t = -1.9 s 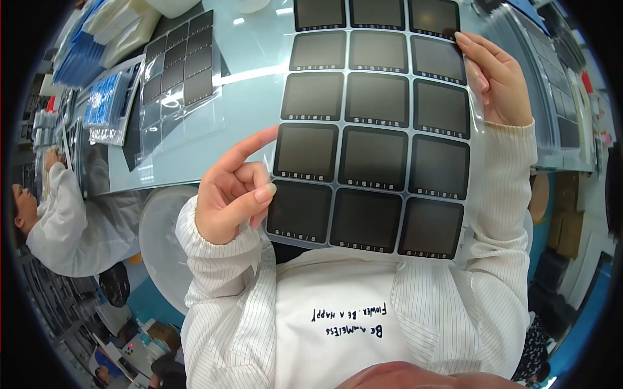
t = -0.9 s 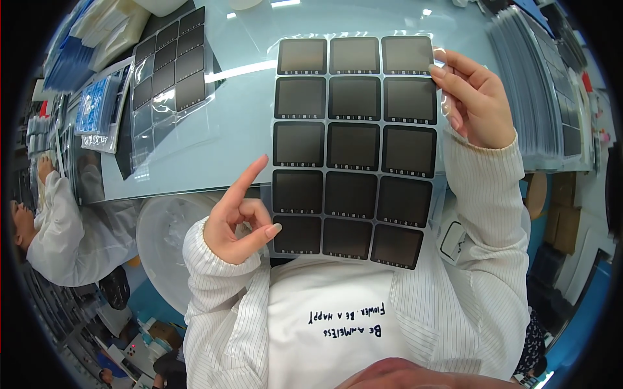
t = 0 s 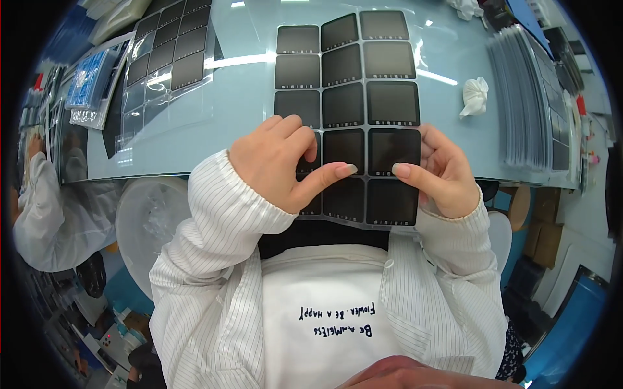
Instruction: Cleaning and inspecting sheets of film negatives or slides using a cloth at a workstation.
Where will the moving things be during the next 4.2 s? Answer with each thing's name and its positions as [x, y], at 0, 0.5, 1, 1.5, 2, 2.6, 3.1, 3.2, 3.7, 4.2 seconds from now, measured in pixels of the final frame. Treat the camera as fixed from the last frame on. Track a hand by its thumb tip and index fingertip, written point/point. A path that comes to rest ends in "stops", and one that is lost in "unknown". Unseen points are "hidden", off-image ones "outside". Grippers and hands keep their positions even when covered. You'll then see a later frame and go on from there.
clear sheet of dark film panels: [344, 107] [329, 105] [346, 104] [346, 74] [353, 72] stops
single dark film panel: [344, 152] [323, 152] [315, 150] [209, 211] hidden hidden hidden hidden hidden hidden
partly filled clear sheet of film panels: [162, 60] [162, 60] [162, 60] [162, 60] [162, 60] [162, 60] [164, 60] [165, 61] [173, 99] [168, 120]
single dark film panel: [187, 71] [187, 71] [187, 71] [187, 71] [187, 71] [187, 71] [191, 71] [192, 72] [204, 121] [201, 146]
left hand: [338, 172]/[296, 162] [333, 160]/[294, 164] [301, 145]/[285, 154] [187, 198]/[186, 213] [164, 164]/[177, 167] [165, 104]/[149, 102] [204, 110]/[199, 98] [201, 110]/[196, 100] [216, 162]/[208, 148] [188, 174]/[229, 154]
right hand: [397, 170]/[393, 133] [368, 165]/[364, 135] [406, 158]/[405, 132] [404, 125]/[407, 95] [411, 132]/[413, 101] [450, 142]/[445, 119] [418, 150]/[412, 122] [399, 156]/[391, 126] [247, 167]/[216, 143] [238, 191]/[230, 176]

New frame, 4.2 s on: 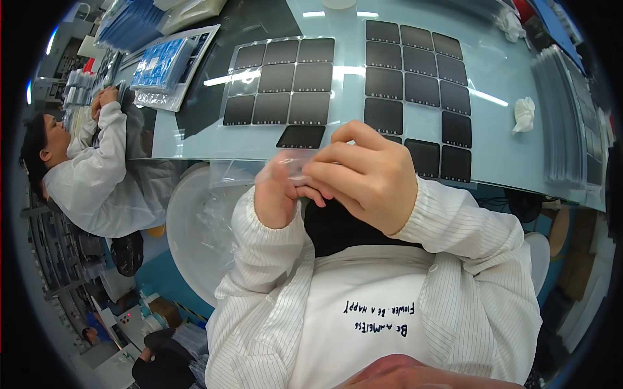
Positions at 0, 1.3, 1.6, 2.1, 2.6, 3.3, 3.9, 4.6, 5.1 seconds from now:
partly filled clear sheet of film panels: [272, 109] [253, 111] [271, 104] [260, 60] [266, 64] stops
single dark film panel: [301, 137] [288, 112] [353, 123] [449, 150] [449, 143] [457, 150] stops
crumpled white cloth: [524, 114] [524, 114] [524, 114] [524, 114] [524, 114] [533, 129] [486, 129] [469, 92] [441, 161]
left hand: [275, 162]/[311, 150] [293, 144]/[304, 123] [274, 160]/[273, 126] [261, 96]/[228, 72] [269, 103]/[156, 123] [282, 121]/[273, 106] [375, 152]/[389, 131] stops
right hand: [324, 183]/[320, 168] [309, 104]/[304, 102] [424, 6]/[414, 9] [455, 162]/[456, 150] [448, 156]/[453, 142] [531, 135]/[545, 126] [484, 148]/[492, 125] [445, 120]/[452, 104] [445, 163]/[457, 149]

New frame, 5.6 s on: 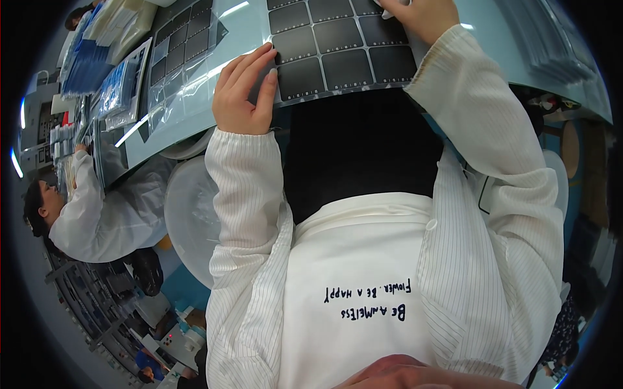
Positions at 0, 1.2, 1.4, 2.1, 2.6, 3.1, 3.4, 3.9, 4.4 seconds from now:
crumpled white cloth: [389, 7] [329, 53] [389, 2] [379, 52] [354, 91] [324, 64] outside outside outside
right hand: [358, 12]/[375, 7] [332, 65]/[346, 47] [381, 16]/[394, 5] [384, 59]/[394, 42] [375, 99]/[370, 73] [351, 76]/[341, 50] outside outside outside

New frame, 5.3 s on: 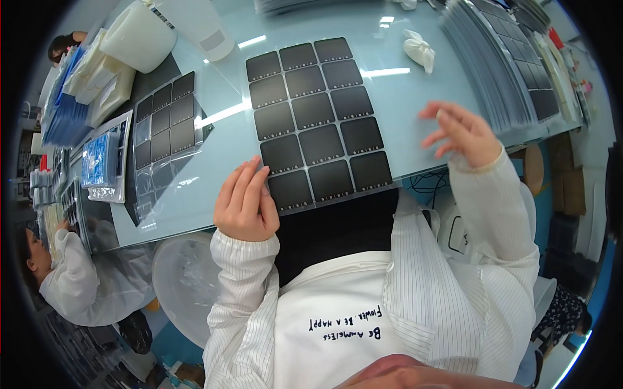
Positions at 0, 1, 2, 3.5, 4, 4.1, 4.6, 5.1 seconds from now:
clear sheet of dark film panels: [312, 112] [336, 93] [522, 58] [520, 65] stops
single dark film panel: [321, 145] [360, 119] hidden hidden hidden hidden hidden hidden
clear sheet of dark film panels: hidden outside outside [354, 258] [342, 201] [348, 206] [353, 205] [354, 210]
left hand: [257, 187]/[263, 170] [262, 188]/[260, 169] [264, 184]/[262, 171] [206, 235]/[280, 202] [263, 215]/[238, 172] [268, 217]/[237, 172] [275, 220]/[218, 168] [277, 229]/[209, 177]
right hand: [441, 112]/[431, 103] [412, 140]/[412, 111] [560, 80]/[568, 78] [446, 187]/[450, 175] [432, 148]/[415, 145] [431, 164]/[420, 163] [437, 179]/[440, 146] [439, 179]/[445, 146]

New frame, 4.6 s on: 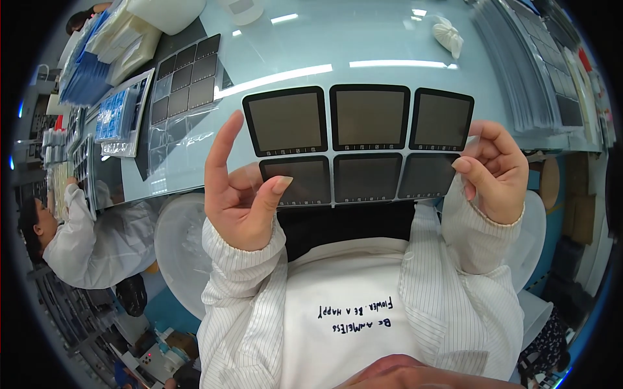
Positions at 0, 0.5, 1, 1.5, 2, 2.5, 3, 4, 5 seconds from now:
clear sheet of dark film panels: [366, 169] [366, 173] [351, 172] [370, 154] [368, 120] [385, 124] [410, 125] [424, 119] [347, 115]
left hand: [281, 179]/[229, 119] [281, 187]/[218, 125] [256, 181]/[196, 130] [269, 200]/[238, 132] [262, 191]/[273, 180] [279, 202]/[289, 188] [304, 210]/[311, 204] [301, 203]/[308, 190] [235, 191]/[240, 175]
right hand: [457, 160]/[463, 127] [460, 160]/[468, 127] [448, 164]/[455, 131] [484, 128]/[485, 119] [497, 121]/[496, 94] [507, 120]/[504, 95] [518, 122]/[516, 95] [544, 86]/[537, 59] [515, 34]/[501, 22]

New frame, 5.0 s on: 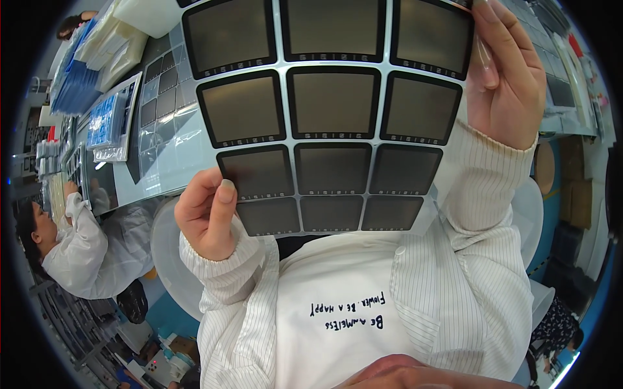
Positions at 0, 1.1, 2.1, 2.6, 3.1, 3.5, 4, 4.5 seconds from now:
clear sheet of dark film panels: [333, 102] [308, 69] [427, 77] [428, 67] [363, 78] [338, 77] [335, 90] [333, 103]
left hand: [226, 186]/[231, 169] [206, 191]/[213, 170] [293, 167]/[295, 183] [273, 159]/[275, 181] [229, 157]/[242, 172] [244, 174]/[249, 196] [249, 196]/[250, 214] [263, 215]/[254, 227]

